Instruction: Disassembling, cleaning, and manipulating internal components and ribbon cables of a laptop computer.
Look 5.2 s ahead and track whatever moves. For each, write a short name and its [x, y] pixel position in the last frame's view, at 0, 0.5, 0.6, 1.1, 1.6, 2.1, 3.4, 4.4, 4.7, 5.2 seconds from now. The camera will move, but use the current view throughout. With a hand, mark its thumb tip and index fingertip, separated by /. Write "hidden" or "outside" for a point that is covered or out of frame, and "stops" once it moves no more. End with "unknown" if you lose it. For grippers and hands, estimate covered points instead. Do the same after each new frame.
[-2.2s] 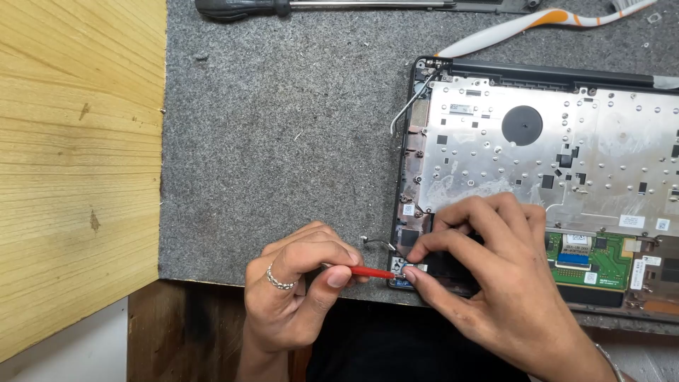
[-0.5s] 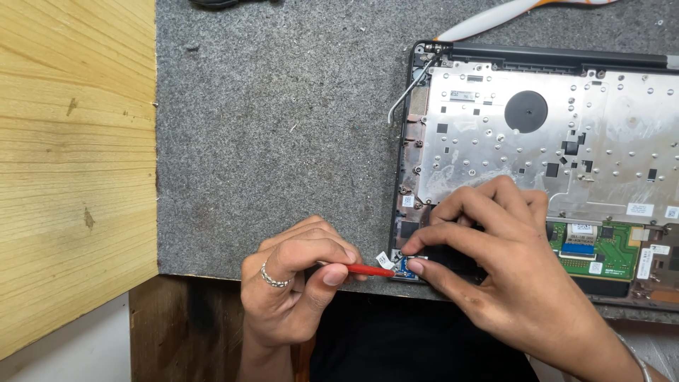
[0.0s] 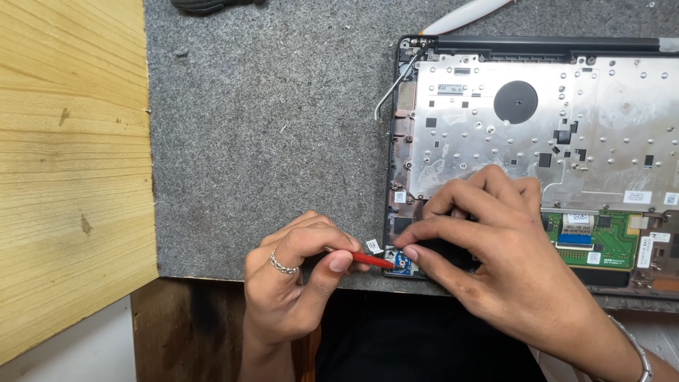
red double-ended pry tool: [361, 258] [366, 255] [366, 255] [364, 255] [359, 258] [362, 259] [372, 272] [389, 292] [394, 297] [416, 310]
left hand: [346, 254]/[351, 252] [349, 251]/[352, 250] [348, 251]/[351, 250] [350, 252]/[351, 250] [341, 257]/[345, 252] [347, 261]/[350, 252] [359, 278]/[360, 270] [436, 318]/[453, 298] [415, 287]/[434, 285] [431, 294]/[434, 292]
right hand: [404, 255]/[397, 248] [405, 254]/[402, 244] [407, 255]/[407, 247] [404, 263]/[401, 253] [407, 258]/[400, 254] [403, 258]/[400, 248] [405, 260]/[406, 254] [427, 281]/[429, 272] [423, 287]/[403, 250] [411, 294]/[424, 286]

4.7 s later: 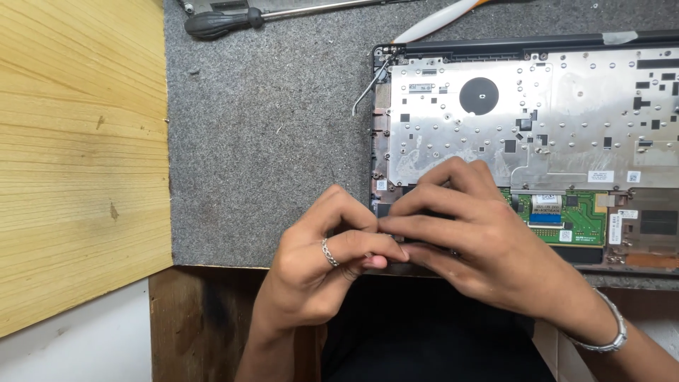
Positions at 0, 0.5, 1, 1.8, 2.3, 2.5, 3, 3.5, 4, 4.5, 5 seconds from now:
red double-ended pry tool: [368, 261] [387, 270] [392, 261] [389, 268] [387, 272] [379, 289] [387, 267] [298, 243] [267, 210] stops
short black cable with white tag: [362, 221] [362, 221] [362, 221] [362, 221] [362, 221] [362, 221] [362, 221] [362, 221] [376, 207] [401, 206] [407, 216]
left hand: [385, 251]/[403, 250] [400, 256]/[401, 254] [408, 262]/[392, 249] [400, 278]/[403, 273] [393, 274]/[389, 263] [390, 277]/[385, 269] [380, 261]/[396, 259] [305, 251]/[322, 241] [265, 206]/[273, 202] [268, 210]/[277, 203] [271, 210]/[278, 208]
right hand: [397, 256]/[381, 225] [383, 258]/[398, 254] [392, 263]/[381, 250] [395, 265]/[428, 278] [393, 267]/[393, 244] [385, 276]/[385, 244] [391, 259]/[423, 268] [397, 256]/[400, 228] [370, 221]/[384, 214] [411, 201]/[416, 197] [415, 220]/[426, 214]

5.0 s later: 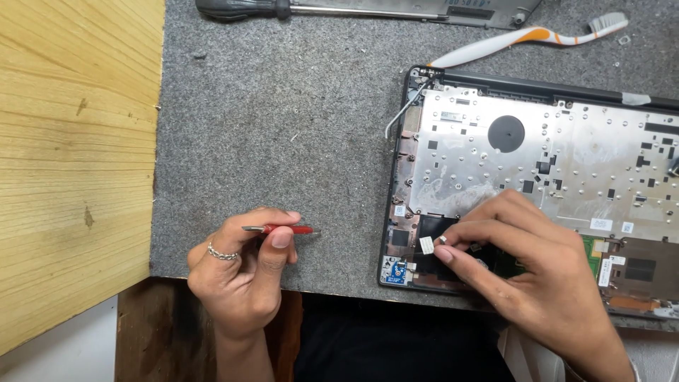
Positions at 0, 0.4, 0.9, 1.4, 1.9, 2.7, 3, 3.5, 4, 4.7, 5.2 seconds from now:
red double-ended pry tool: [281, 229] [286, 231] [382, 282] [384, 273] [380, 269] [382, 271] [375, 273] [319, 177] [318, 159] [317, 136] [317, 136]
white and orange toothbrush: [528, 35] [528, 35] [528, 35] [528, 35] [528, 35] [528, 35] [528, 35] [528, 35] [528, 35] outside [343, 320]
short black cable with white tag: [426, 245] [432, 259] [420, 235] [403, 234] [396, 235] [399, 233] [410, 218] [443, 189] [458, 176] [467, 175] [460, 179]
left hand: [283, 226]/[290, 224] [286, 228]/[291, 219] [378, 290]/[387, 278] [381, 276]/[384, 271] [380, 276]/[384, 268] [377, 279]/[386, 282] [373, 280]/[382, 274] [340, 172]/[308, 190] [414, 46]/[378, 46] [517, 21]/[512, 21] [309, 354]/[335, 331]
right hand: [437, 252]/[449, 246] [443, 266]/[451, 261] [433, 247]/[438, 236] [425, 265]/[428, 251] [405, 260]/[403, 234] [400, 228]/[410, 232] [409, 226]/[424, 224] [441, 205]/[450, 210] [462, 195]/[468, 190] [475, 192]/[469, 183] [469, 195]/[471, 187]

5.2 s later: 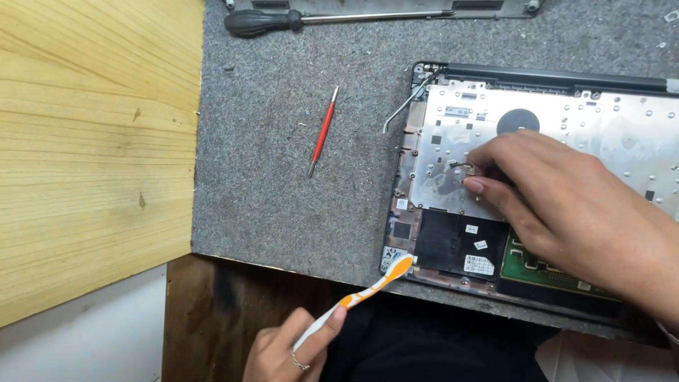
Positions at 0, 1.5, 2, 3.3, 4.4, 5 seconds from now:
white and orange toothbrush: [350, 301] [339, 286] [327, 313] [389, 294] [331, 289] [333, 291]
short black cable with white tag: [469, 171] [474, 164] stops
left hand: [319, 329]/[341, 310] [327, 312]/[335, 291] [317, 332]/[321, 331] [365, 313]/[379, 306] [313, 304]/[312, 306] [321, 297]/[305, 325]
right hand: [476, 188]/[481, 180] [477, 184]/[482, 167] [479, 174]/[482, 177] [482, 183]/[487, 175] [485, 185]/[490, 184] [477, 180]/[487, 185]

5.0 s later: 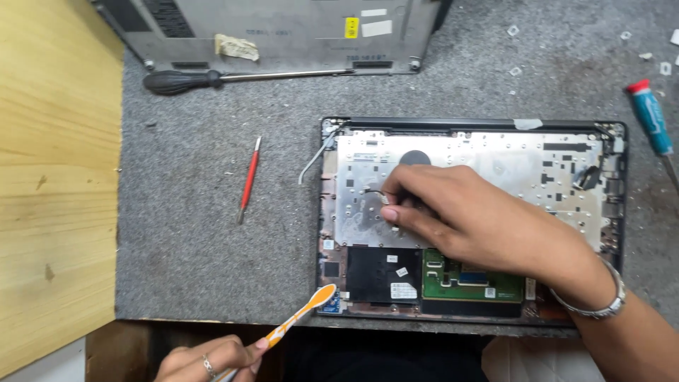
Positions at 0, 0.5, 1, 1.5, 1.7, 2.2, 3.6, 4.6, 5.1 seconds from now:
white and orange toothbrush: [272, 338] [338, 337] [457, 342] [427, 341] [405, 336] [445, 344] [324, 334] [406, 341] [480, 377]
left hand: [260, 347]/[244, 381] [328, 346]/[327, 357] [425, 370]/[450, 349] [405, 362]/[423, 353] [388, 358]/[398, 355] [419, 372]/[442, 351] [314, 342]/[319, 356] [378, 363]/[404, 342] [473, 315]/[436, 334]

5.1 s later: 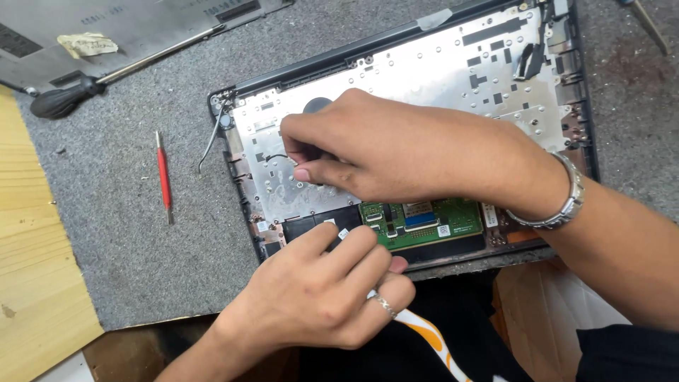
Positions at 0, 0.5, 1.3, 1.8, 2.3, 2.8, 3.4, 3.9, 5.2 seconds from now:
white and orange toothbrush: [422, 327] [444, 311] [454, 305] [461, 299] [445, 290] [450, 293] [462, 304] [461, 310] [253, 336]
left hand: [408, 262]/[373, 291] [414, 257]/[397, 274] [414, 264]/[404, 274] [415, 273]/[408, 278] [391, 259]/[390, 267] [391, 255]/[389, 260] [422, 270]/[409, 277] [416, 264]/[395, 285] [237, 360]/[239, 350]
right hand: [297, 175]/[315, 168] [299, 175]/[317, 169] [298, 176]/[313, 172] [297, 179]/[308, 171] [299, 176]/[310, 175] [299, 178]/[316, 173] [306, 178]/[314, 176] [303, 179]/[312, 172] [309, 178]/[330, 178]

